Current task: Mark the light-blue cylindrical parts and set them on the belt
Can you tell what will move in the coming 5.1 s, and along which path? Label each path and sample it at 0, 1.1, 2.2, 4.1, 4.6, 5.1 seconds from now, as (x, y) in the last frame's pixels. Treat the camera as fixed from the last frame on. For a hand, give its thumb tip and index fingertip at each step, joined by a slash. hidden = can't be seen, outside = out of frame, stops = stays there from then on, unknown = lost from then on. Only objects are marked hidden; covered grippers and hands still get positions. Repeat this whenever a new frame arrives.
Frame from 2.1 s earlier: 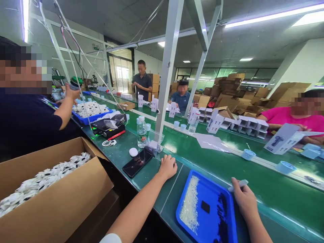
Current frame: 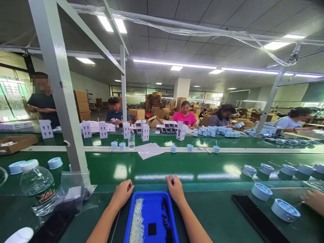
left hand: (132, 186)/(131, 190) (131, 191)/(132, 193) stops

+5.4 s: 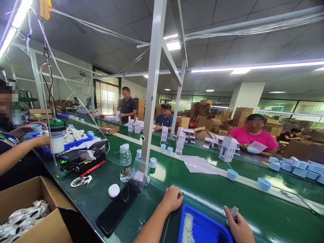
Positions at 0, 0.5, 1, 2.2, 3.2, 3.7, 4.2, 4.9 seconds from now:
left hand: (181, 198)/(181, 199) (181, 197)/(181, 199) (181, 196)/(181, 199) (180, 191)/(180, 195) (180, 198)/(180, 197) (180, 195)/(180, 196) (180, 195)/(180, 197) (179, 191)/(180, 194)
right hand: (223, 206)/(225, 215) (223, 206)/(227, 217) (225, 205)/(227, 215) (224, 201)/(225, 206) unknown

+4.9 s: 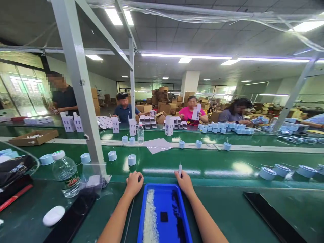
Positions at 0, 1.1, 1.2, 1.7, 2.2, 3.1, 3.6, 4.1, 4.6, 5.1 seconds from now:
light-blue cylindrical part: (132, 160) (132, 160) (132, 160) (132, 160) (132, 160) (132, 160) (132, 160) (150, 156) (161, 156) (164, 156)
left hand: (141, 178)/(142, 180) (142, 176)/(143, 180) (142, 176)/(143, 179) (142, 176)/(143, 179) (142, 175)/(143, 179) (142, 176)/(143, 179) (143, 165)/(139, 159) (150, 153)/(150, 156) (163, 152)/(162, 155) (166, 153)/(162, 156)
right hand: (175, 171)/(176, 178) (177, 169)/(178, 175) (177, 169)/(178, 175) (177, 169)/(178, 176) (177, 169)/(177, 175) (177, 169)/(178, 176) (183, 166)/(181, 173) (181, 168)/(180, 167) (176, 172)/(175, 169) (175, 171)/(175, 169)

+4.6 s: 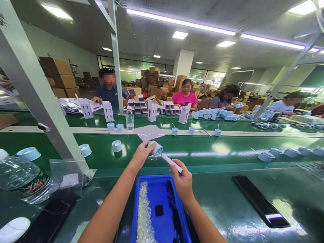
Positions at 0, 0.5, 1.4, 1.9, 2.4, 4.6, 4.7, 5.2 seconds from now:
white marker pen: (172, 163) (172, 163) (167, 164) (161, 165) (167, 163) (167, 178) (168, 178) (165, 179)
light-blue cylindrical part: (155, 149) (162, 148) (166, 148) (144, 138) (148, 144) (164, 154) stops
light-blue cylindrical part: (117, 146) (117, 146) (117, 146) (117, 146) (117, 146) (132, 149) (132, 148) (144, 146)
left hand: (158, 143)/(155, 146) (161, 144)/(156, 147) (166, 144)/(161, 147) (154, 147)/(143, 142) (152, 152)/(148, 142) (138, 145)/(133, 146) (139, 142)/(134, 143) (150, 141)/(149, 144)
right hand: (172, 165)/(171, 161) (172, 165)/(170, 161) (169, 167)/(161, 172) (165, 169)/(157, 175) (169, 166)/(167, 163) (163, 175)/(167, 181) stops

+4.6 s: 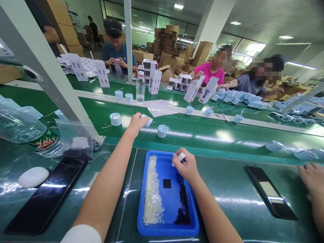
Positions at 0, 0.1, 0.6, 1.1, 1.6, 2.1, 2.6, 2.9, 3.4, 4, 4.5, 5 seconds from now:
white marker pen: (180, 158) (181, 158) (180, 160) (192, 146) (192, 145) (181, 142) (182, 142) (181, 150) (172, 154) (182, 158) (183, 157) (179, 161)
light-blue cylindrical part: (147, 122) (150, 119) (179, 117) (221, 119) hidden hidden hidden (161, 130) (165, 132) stops
light-blue cylindrical part: (116, 119) (116, 119) (116, 119) (116, 119) (116, 119) (116, 119) (116, 119) (116, 119) (133, 122) (132, 123) (135, 124) (143, 124)
left hand: (149, 118)/(143, 119) (150, 115)/(145, 116) (166, 115)/(163, 119) (178, 122)/(170, 124) (179, 122)/(170, 124) (180, 117)/(171, 126) (181, 121)/(171, 121) (155, 134)/(157, 124) (139, 124)/(136, 120) (139, 127)/(138, 126) (142, 128)/(140, 127) (145, 123)/(140, 123)
right hand: (176, 154)/(179, 161) (176, 155)/(180, 162) (179, 157)/(180, 161) (197, 146)/(192, 143) (196, 146)/(192, 142) (185, 147)/(178, 145) (185, 147)/(176, 149) (178, 148)/(179, 149) (170, 152)/(171, 154) (176, 155)/(180, 161) (180, 154)/(184, 161) (174, 157)/(180, 165)

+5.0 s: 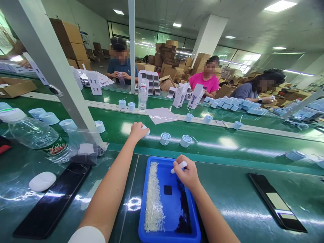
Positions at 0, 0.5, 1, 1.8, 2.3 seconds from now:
white marker pen: (179, 167) (177, 168) (173, 177) (189, 152) (179, 151)
light-blue cylindrical part: (145, 130) (153, 123) (169, 123) (194, 131) (218, 135)
left hand: (147, 130)/(143, 129) (156, 120)/(148, 122) (163, 118)/(161, 122) (176, 130)/(170, 131) (178, 125)/(170, 136)
right hand: (175, 162)/(180, 170) (171, 166)/(176, 172) (168, 173)/(174, 179) (191, 153)/(187, 148) (180, 153)/(173, 157)

